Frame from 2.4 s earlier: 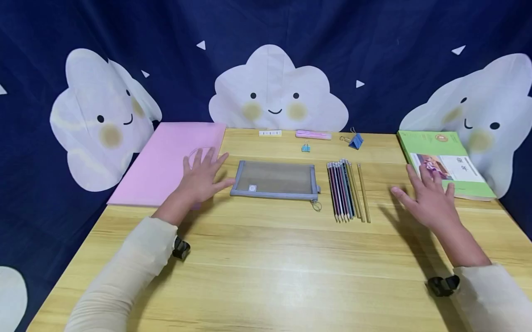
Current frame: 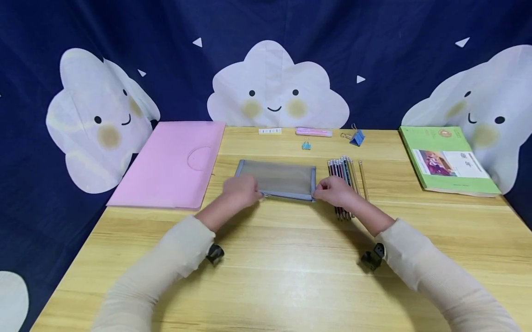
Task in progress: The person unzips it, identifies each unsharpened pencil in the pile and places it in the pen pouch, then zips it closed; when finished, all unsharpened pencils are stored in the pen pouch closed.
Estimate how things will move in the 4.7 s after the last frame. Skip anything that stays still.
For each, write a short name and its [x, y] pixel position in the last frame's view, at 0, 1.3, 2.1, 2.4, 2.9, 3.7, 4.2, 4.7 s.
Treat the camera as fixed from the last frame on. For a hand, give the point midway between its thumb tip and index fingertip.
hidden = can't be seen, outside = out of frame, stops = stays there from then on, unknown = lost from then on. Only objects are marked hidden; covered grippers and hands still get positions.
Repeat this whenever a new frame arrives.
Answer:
yellow unsharpened pencil: [364, 184] [364, 184] [364, 184] [367, 191] [370, 193] [306, 162] [289, 162] hidden
left hand: [255, 198] [255, 193] [261, 181] [263, 179] [268, 180] [272, 184] [280, 185] [274, 183]
right hand: [318, 196] [319, 193] [357, 167] [366, 178] [368, 180] [313, 156] [286, 170] [323, 157]

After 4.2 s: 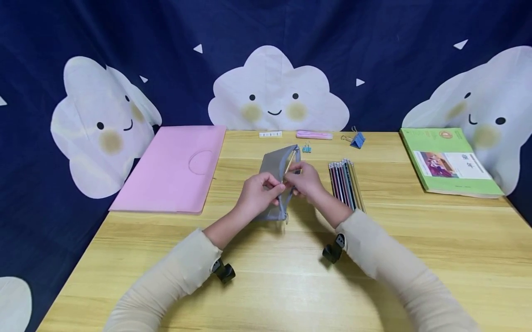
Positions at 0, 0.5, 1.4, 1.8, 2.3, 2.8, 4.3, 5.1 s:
yellow unsharpened pencil: [359, 191] [359, 191] [363, 195] [366, 197] [345, 162] [300, 171] hidden hidden
right hand: [286, 173] [324, 160] [359, 185] [363, 184] [346, 155] [299, 170] [354, 184] [355, 185]

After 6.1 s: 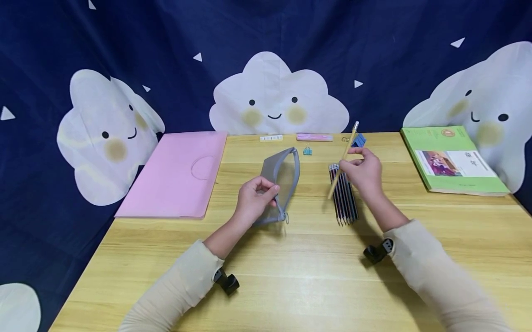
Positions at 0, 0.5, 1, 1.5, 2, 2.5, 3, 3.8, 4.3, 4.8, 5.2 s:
yellow unsharpened pencil: [343, 160] [298, 174] hidden hidden hidden hidden hidden hidden hidden hidden hidden
dark green unsharpened pencil: [355, 209] [355, 209] [355, 209] [355, 209] [349, 192] [352, 192] [355, 192] [315, 158] [289, 172] hidden hidden
right hand: [345, 158] [297, 175] [282, 185] [338, 166] [349, 184] [352, 187] [354, 189] [317, 160] [286, 187] [313, 172] [345, 177]

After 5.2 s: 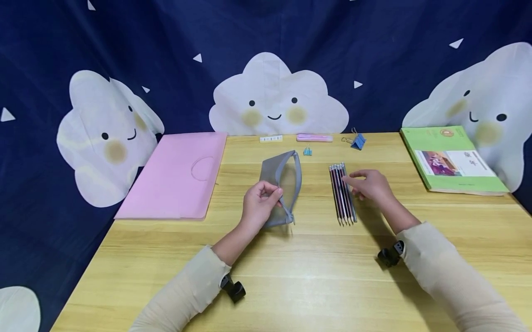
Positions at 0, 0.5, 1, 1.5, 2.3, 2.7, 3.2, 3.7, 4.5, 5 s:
gray mesh zipper pouch: [280, 184] [280, 184] [281, 184] [281, 184] [282, 182] [281, 182] [280, 184] [280, 185] [276, 184] [280, 197]
light blue unsharpened pencil: [350, 195] [351, 193] [354, 195] [344, 163] [289, 174] hidden hidden hidden hidden hidden
left hand: [279, 192] [279, 192] [279, 191] [279, 191] [282, 192] [278, 188] [274, 187] [281, 191] [274, 225] [249, 233]
right hand: [345, 177] [349, 188] [351, 191] [342, 162] [287, 190] [293, 190] [290, 219] [294, 212] [285, 202] [311, 181]

